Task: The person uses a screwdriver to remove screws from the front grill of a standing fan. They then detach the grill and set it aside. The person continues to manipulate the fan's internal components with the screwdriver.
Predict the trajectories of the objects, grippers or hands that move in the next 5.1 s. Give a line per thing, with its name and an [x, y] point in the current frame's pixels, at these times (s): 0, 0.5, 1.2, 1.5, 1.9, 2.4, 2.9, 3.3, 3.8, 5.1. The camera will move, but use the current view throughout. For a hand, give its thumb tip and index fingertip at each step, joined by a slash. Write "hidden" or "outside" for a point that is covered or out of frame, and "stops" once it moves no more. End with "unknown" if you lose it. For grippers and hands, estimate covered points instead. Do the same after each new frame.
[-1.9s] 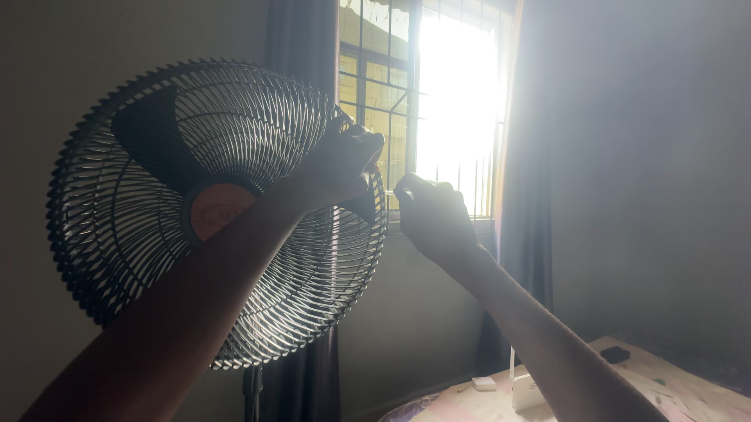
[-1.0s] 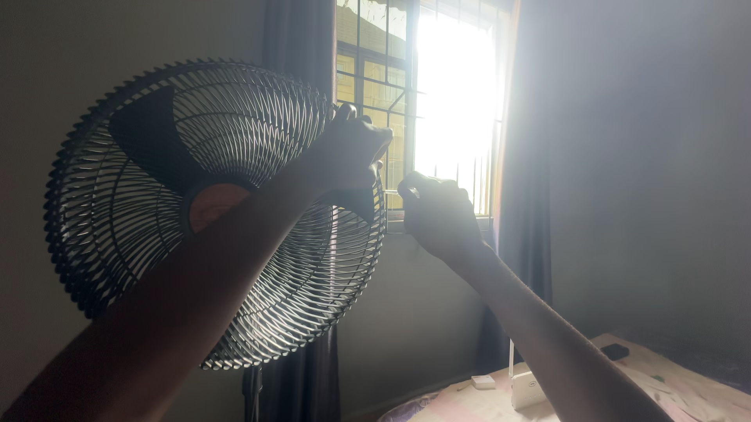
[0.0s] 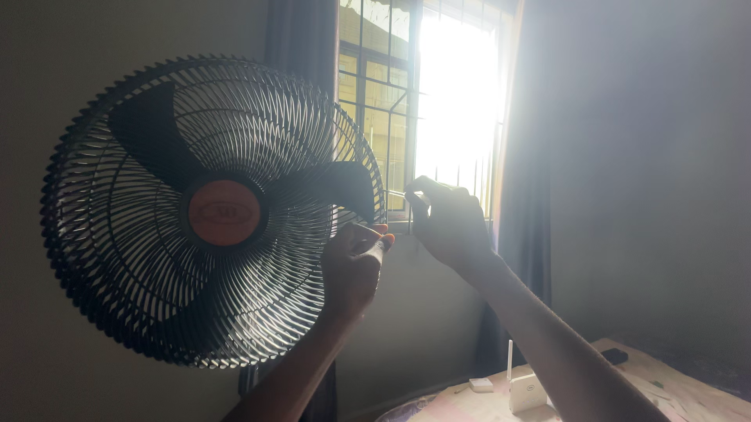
black standing fan: [223, 212] [223, 213] [218, 211] [220, 214] [218, 214] [218, 211] [215, 210] [215, 211] [210, 211] outside
clear-handled screwdriver: [406, 195] [427, 179] [406, 168] [397, 169] [395, 171] [393, 171] [388, 168] [386, 166] [387, 165] [443, 264]
left hand: [387, 239]/[380, 242] [386, 247]/[383, 250] [321, 93]/[310, 88] [337, 85]/[323, 42] [357, 110]/[358, 66] [371, 144]/[376, 112] [352, 121]/[350, 94] [351, 123]/[353, 85] [349, 117]/[348, 90] [333, 232]/[322, 226]
right hand: [414, 194]/[409, 191] [432, 193]/[427, 174] [403, 190]/[397, 190] [395, 192]/[389, 192] [395, 193]/[385, 192] [395, 195]/[382, 191] [393, 200]/[380, 189] [391, 205]/[380, 191] [392, 204]/[381, 192] [450, 296]/[447, 295]

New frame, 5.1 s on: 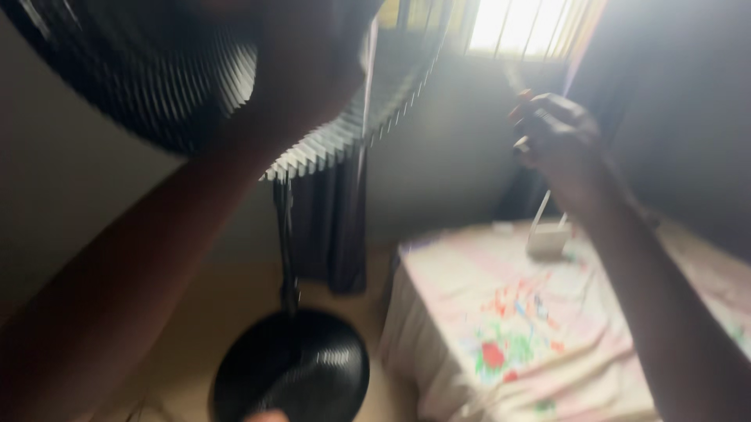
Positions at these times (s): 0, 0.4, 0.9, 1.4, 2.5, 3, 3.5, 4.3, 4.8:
black standing fan: [264, 129] [264, 129] [264, 129] [264, 129] [264, 129] [236, 7] [247, 22] [279, 88] [278, 143]
clear-handled screwdriver: [518, 84] [490, 197] [470, 221] [454, 239] [367, 226] [373, 228] [384, 250] [453, 248] [505, 270]
left hand: [377, 2]/outside [361, 245]/[349, 248] [392, 295]/[387, 295] [432, 250]/[431, 247] [322, 234]/[305, 219] [242, 147]/[237, 121] [241, 142]/[234, 115] [313, 200]/[302, 216] [292, 196]/[287, 208]
right hand: [516, 127]/[511, 127] [496, 201]/[493, 217] [452, 259]/[451, 266] [464, 255]/[463, 253] [358, 242]/[355, 242] [358, 235]/[356, 234] [371, 254]/[370, 253] [444, 261]/[441, 258] [496, 272]/[493, 272]

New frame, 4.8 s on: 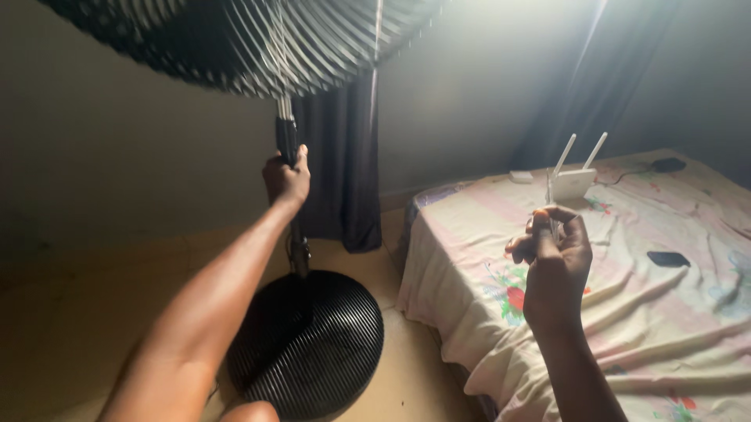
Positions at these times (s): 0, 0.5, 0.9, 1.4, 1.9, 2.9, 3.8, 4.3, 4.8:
black standing fan: [284, 82] [249, 67] outside [429, 159] [494, 223] [528, 256] stops
clear-handled screwdriver: [552, 211] [533, 191] [575, 133] [583, 222] hidden hidden outside [687, 310] outside
left hand: [303, 145]/[298, 160] [257, 143]/[254, 160] [235, 189]/[219, 199] [260, 276]/[258, 276] [320, 293]/[321, 285] [358, 295]/[360, 285] [446, 246]/[435, 212] [578, 265]/[571, 248] [681, 260]/[675, 265]
right hand: [541, 214]/[538, 215] [527, 202]/[523, 201] [567, 142]/[571, 137] [560, 241]/[569, 222] [630, 320]/[636, 301] [682, 355]/[670, 340] [733, 325]/[728, 329] [661, 310]/[655, 312] outside/[739, 338]

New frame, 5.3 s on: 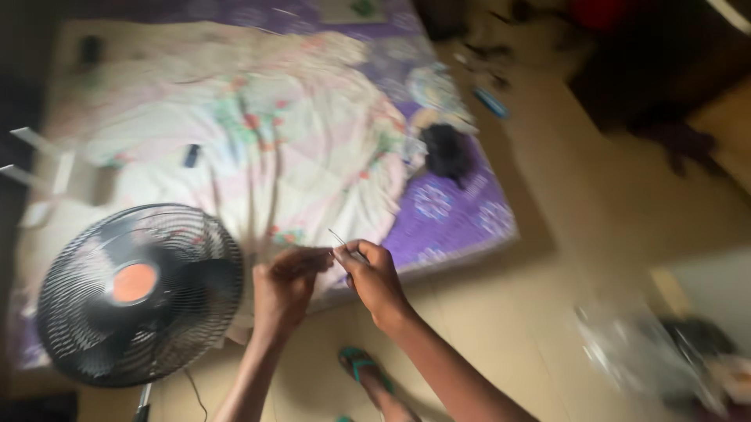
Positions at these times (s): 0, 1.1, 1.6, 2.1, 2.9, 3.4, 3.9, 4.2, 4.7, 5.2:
clear-handled screwdriver: [350, 250] [532, 308] [490, 309] [473, 309] [472, 307] [404, 295] [316, 301] [286, 274] [269, 249] [259, 262]
left hand: [313, 264]/[326, 251] [491, 273]/[485, 270] [436, 281]/[431, 279] [404, 280]/[401, 277] [403, 287]/[400, 284] [347, 295]/[343, 295] [203, 397]/[201, 398] [169, 392]/[167, 395] [189, 315]/[187, 315] [207, 311]/[205, 308]
right hand: [337, 251]/[334, 259] [526, 300]/[520, 308] [481, 310]/[482, 309] [469, 311]/[470, 312] [469, 307]/[469, 309] [395, 288]/[395, 288] [293, 310]/[296, 307] [263, 286]/[266, 282] [252, 262]/[254, 262] [249, 275]/[247, 273]

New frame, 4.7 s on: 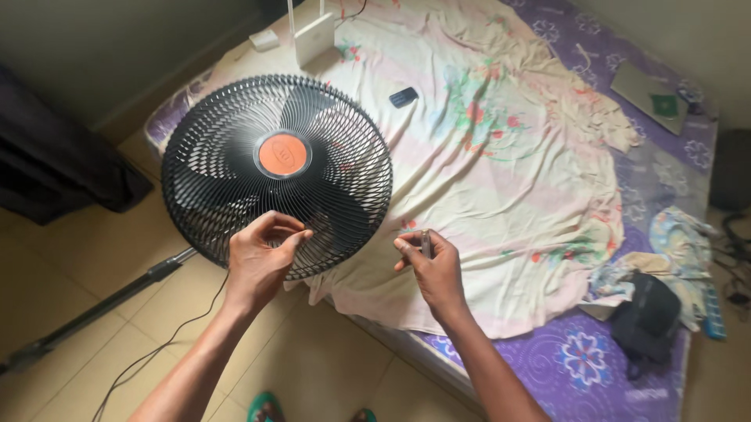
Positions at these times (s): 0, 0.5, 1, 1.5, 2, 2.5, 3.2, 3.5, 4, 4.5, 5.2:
black standing fan: [278, 176] [278, 176] [278, 176] [278, 176] [273, 166] [269, 169] [266, 175] [266, 171] [266, 166] [261, 173] [262, 166]
clear-handled screwdriver: [426, 245] [394, 243] [408, 249] [404, 258] [399, 263] [414, 247] [386, 265] [409, 243] [416, 222] [431, 197] [416, 204]
left hand: [303, 234]/[301, 231] [313, 241]/[315, 238] [302, 262]/[304, 263] [312, 242]/[311, 240] [303, 247]/[304, 246] [308, 260]/[315, 250] [312, 262]/[313, 261] [312, 263]/[314, 259] [310, 262]/[313, 259] [313, 270]/[317, 267] [309, 258]/[313, 252]
right hand: [399, 240]/[398, 241] [373, 245]/[372, 241] [387, 252]/[386, 246] [384, 259]/[384, 255] [380, 263]/[380, 259] [394, 247]/[394, 243] [365, 270]/[365, 266] [386, 244]/[387, 242] [396, 227]/[397, 224] [411, 200]/[411, 196] [397, 207]/[397, 203]

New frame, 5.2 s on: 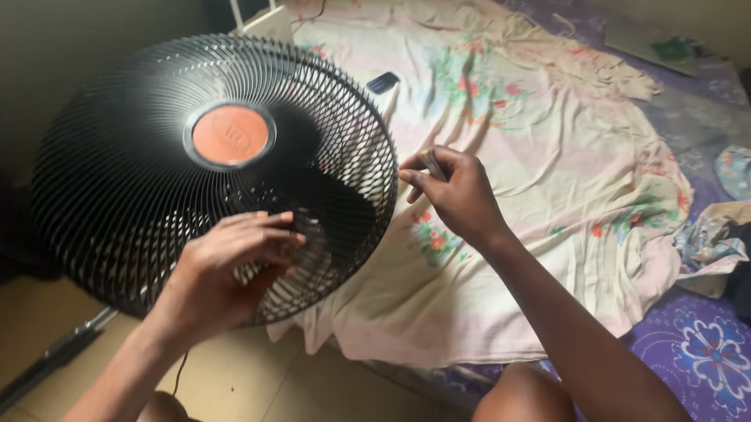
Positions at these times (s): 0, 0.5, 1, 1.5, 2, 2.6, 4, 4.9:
black standing fan: [217, 173] [223, 191] [248, 201] [259, 199] [259, 195] [251, 193] stops
clear-handled screwdriver: [433, 166] [437, 243] [447, 267] [457, 254] [440, 260] [432, 256] [427, 260] [427, 263]
left hand: [286, 270]/[289, 257] [297, 288]/[301, 282] [313, 304]/[323, 300] [319, 311]/[329, 299] [315, 306]/[323, 299] stops
right hand: [407, 176]/[405, 173] [411, 249]/[407, 246] [422, 278]/[422, 277] [432, 260]/[430, 257] [409, 268]/[407, 264] [407, 267]/[408, 253] [405, 265]/[418, 254] [405, 268]/[404, 269]

